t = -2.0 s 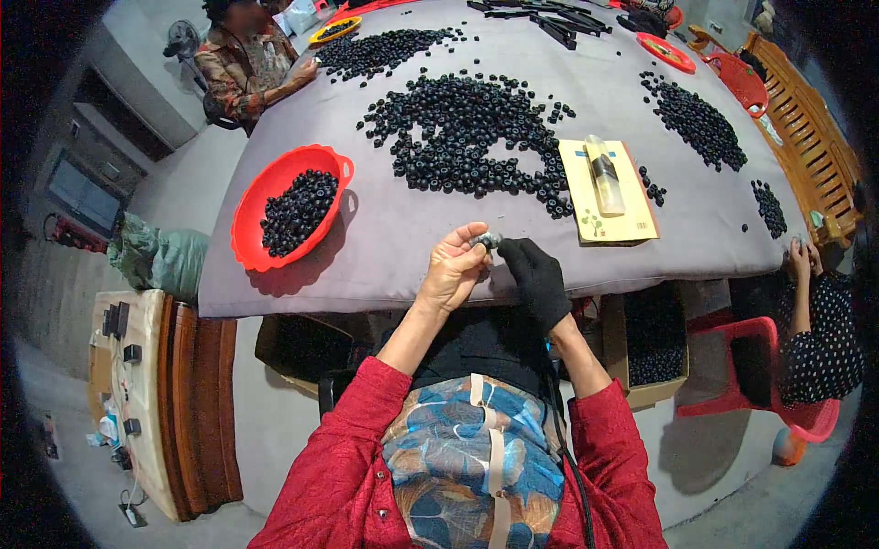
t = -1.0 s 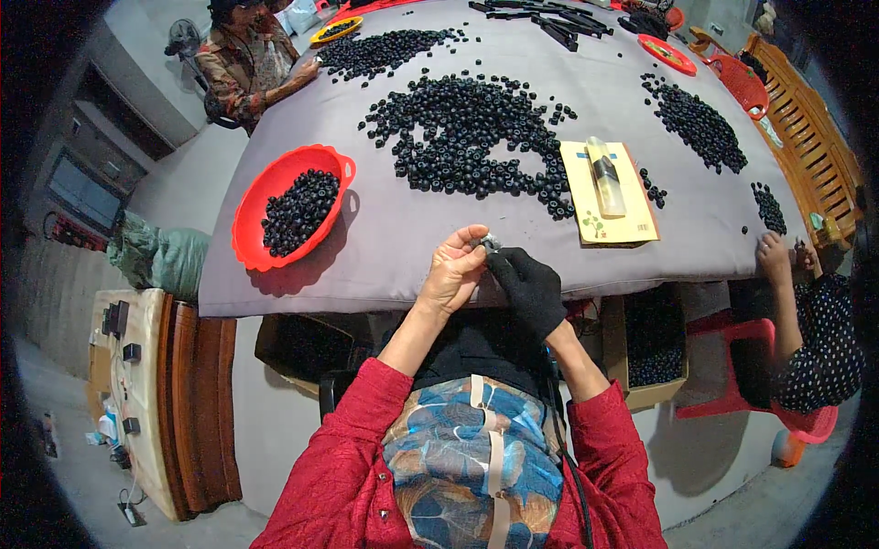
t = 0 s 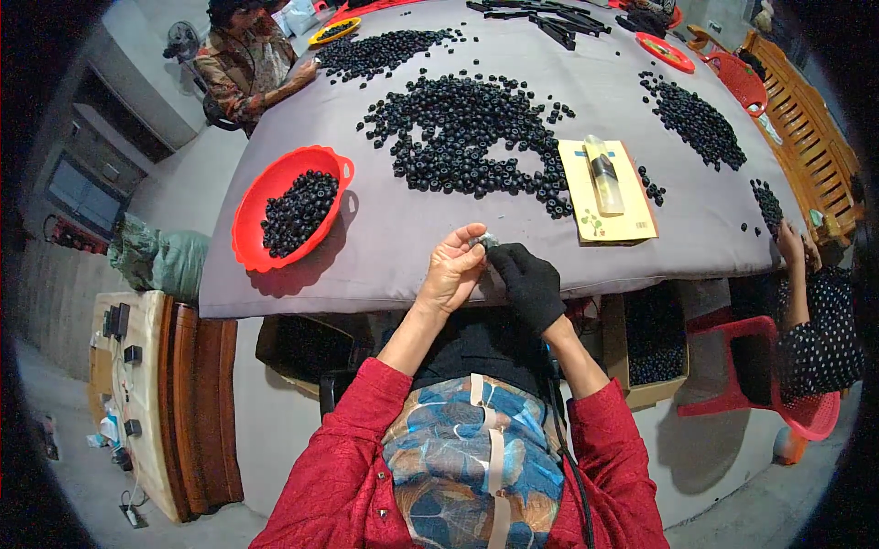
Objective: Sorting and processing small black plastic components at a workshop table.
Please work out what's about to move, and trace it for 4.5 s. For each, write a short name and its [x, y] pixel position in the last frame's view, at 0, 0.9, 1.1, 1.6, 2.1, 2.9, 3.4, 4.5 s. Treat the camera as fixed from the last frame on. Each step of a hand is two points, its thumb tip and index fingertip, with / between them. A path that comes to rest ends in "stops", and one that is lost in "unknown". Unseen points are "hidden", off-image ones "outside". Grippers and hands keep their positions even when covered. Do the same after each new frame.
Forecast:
white-handled craft knife: hidden [511, 248] [511, 247] [516, 243] [523, 244] [527, 243] [585, 231] [576, 231]
left hand: [481, 248]/[481, 228] [485, 251]/[488, 233] [485, 250]/[488, 232] [484, 249]/[488, 233] [485, 246]/[487, 232] [344, 188]/[339, 179] [552, 219]/[557, 211] [546, 231]/[545, 222]
right hand: [499, 274]/[492, 251] [498, 269]/[494, 247] [497, 260]/[502, 249] [506, 258]/[498, 244] [507, 253]/[507, 245] [509, 253]/[514, 243] [566, 234]/[570, 225] [558, 240]/[558, 224]

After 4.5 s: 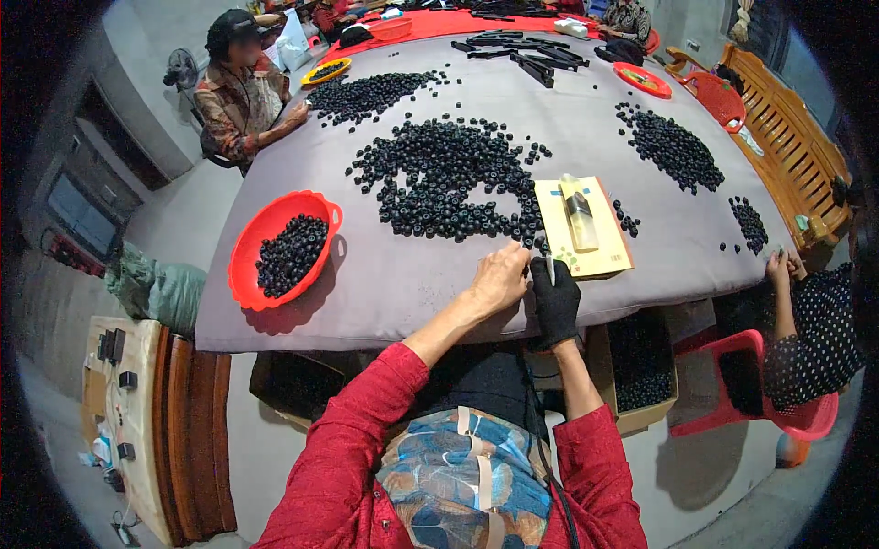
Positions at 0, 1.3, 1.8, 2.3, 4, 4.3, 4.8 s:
white-handled craft knife: [551, 269] [481, 284] [479, 293] [477, 292] [473, 286] hidden hidden
left hand: [523, 270]/[522, 261] [462, 287]/[464, 274] [465, 288]/[466, 275] [461, 286]/[462, 271] stops
right hand: [534, 279]/[533, 263] [487, 301]/[483, 288] [477, 300]/[477, 290] stops

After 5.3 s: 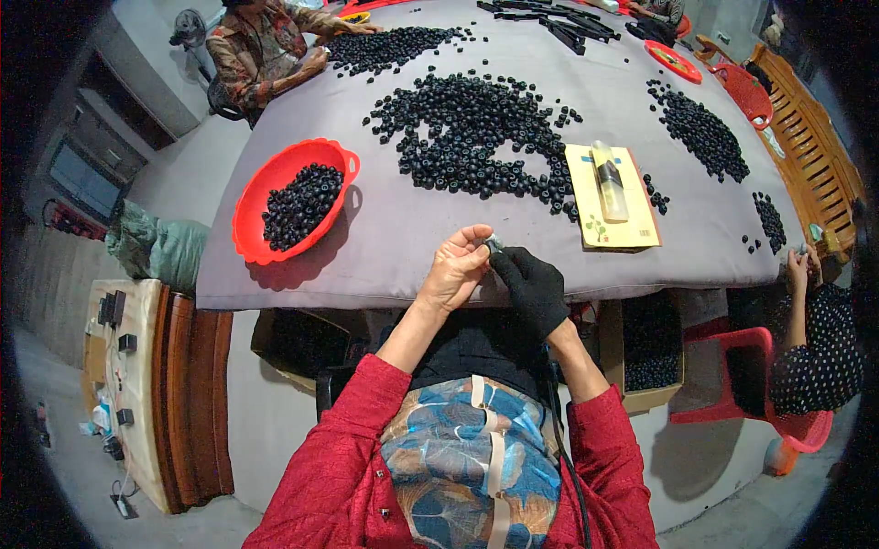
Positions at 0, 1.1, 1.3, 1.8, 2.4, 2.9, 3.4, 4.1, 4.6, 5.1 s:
small black plastic cap: [492, 246] [490, 246] [490, 245] [489, 246] [490, 246] [489, 245] [487, 242] [491, 244] [464, 227] hidden
left hand: [485, 250]/[487, 229] [484, 250]/[487, 228] [485, 249]/[487, 228] [485, 249]/[488, 229] [486, 249]/[488, 230] [486, 249]/[488, 228] [487, 250]/[488, 230] [489, 247]/[490, 230] [454, 231]/[455, 218] [314, 192]/[311, 183]

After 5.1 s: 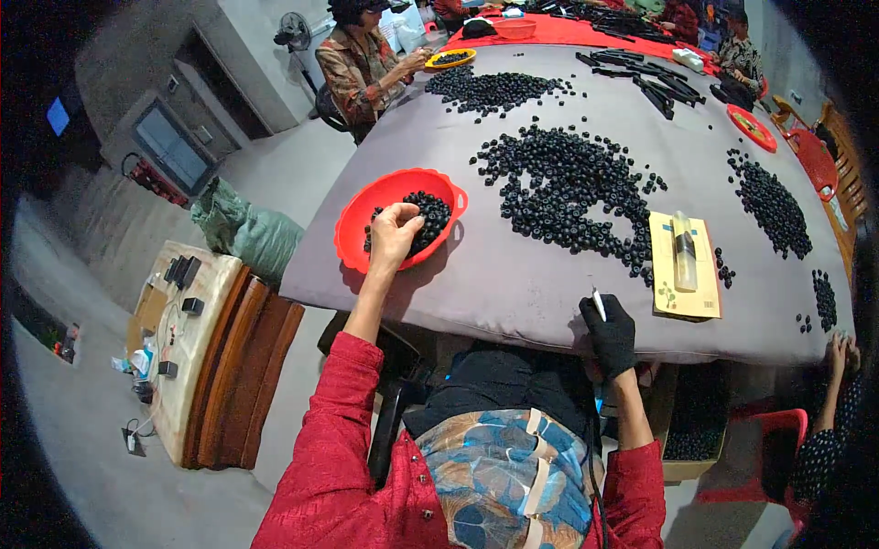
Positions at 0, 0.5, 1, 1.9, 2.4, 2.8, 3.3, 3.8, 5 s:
white-handled craft knife: [599, 305] [593, 303] [658, 300] [657, 298] [649, 297] [621, 300] [595, 302] [593, 303] [598, 295]
small black plastic cap: hidden hidden hidden hidden [620, 287] [602, 298] [581, 291] stops
left hand: [420, 218]/[418, 209] [430, 217]/[430, 211] [622, 275]/[625, 265] [629, 281]/[636, 275] [621, 289]/[620, 284] [599, 307]/[603, 300] [578, 294]/[583, 285] [579, 293]/[586, 286] [583, 288]/[587, 278]
right hand: [582, 320]/[585, 304] [579, 317]/[581, 302] [636, 303]/[643, 288] [635, 303]/[642, 286] [637, 291]/[633, 298] [609, 296]/[602, 303] [591, 312]/[594, 302] [588, 318]/[588, 301] [597, 310]/[600, 296]

